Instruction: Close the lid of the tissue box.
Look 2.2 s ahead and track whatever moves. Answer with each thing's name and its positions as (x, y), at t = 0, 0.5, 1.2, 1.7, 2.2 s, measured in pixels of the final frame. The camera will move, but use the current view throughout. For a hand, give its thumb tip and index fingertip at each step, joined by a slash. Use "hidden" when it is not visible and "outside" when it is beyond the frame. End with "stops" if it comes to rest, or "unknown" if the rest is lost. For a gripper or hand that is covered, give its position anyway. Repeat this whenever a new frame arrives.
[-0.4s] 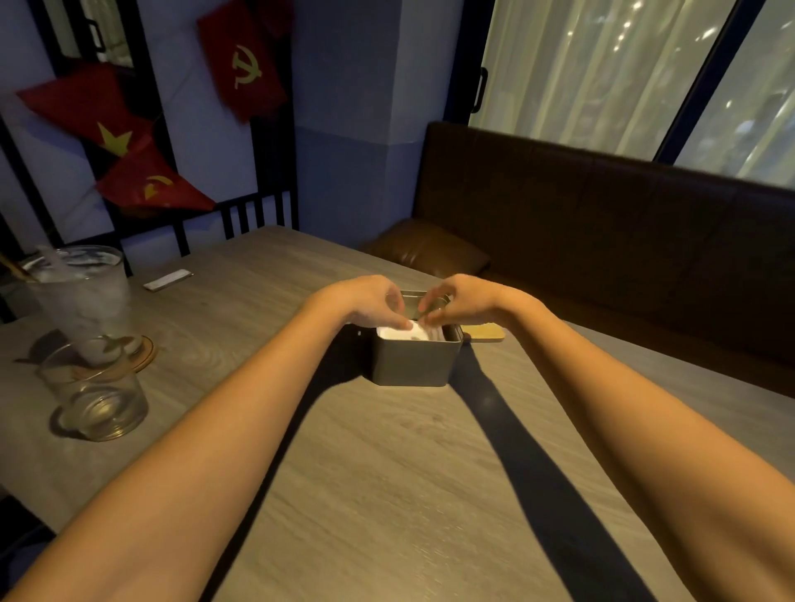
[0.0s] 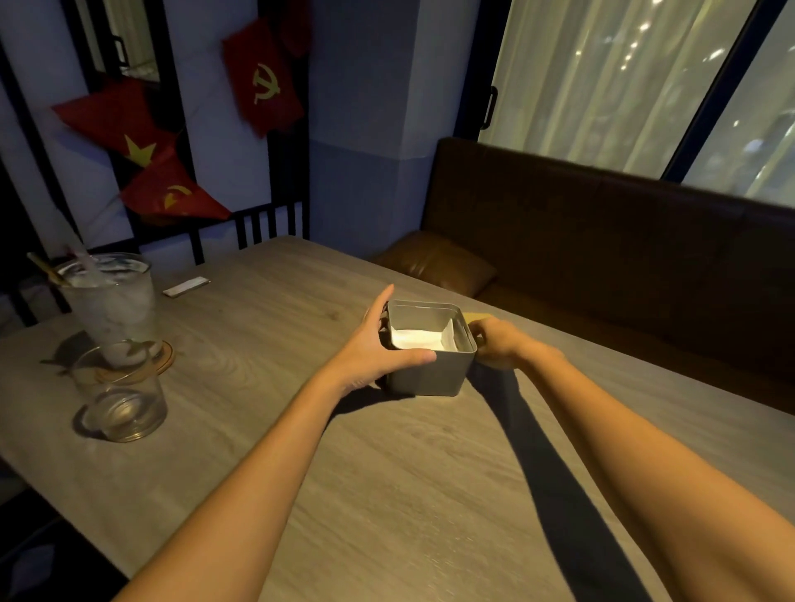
wooden tissue box lid: (477, 321) (460, 278) (416, 317) (421, 324) (421, 327)
left hand: (439, 355)/(397, 288) (436, 352)/(397, 294) (440, 359)/(401, 293) (438, 360)/(407, 292) (436, 354)/(418, 302)
right hand: (468, 350)/(463, 337) (459, 300)/(464, 281) (413, 344)/(413, 317) (419, 338)/(413, 325) (417, 329)/(417, 337)

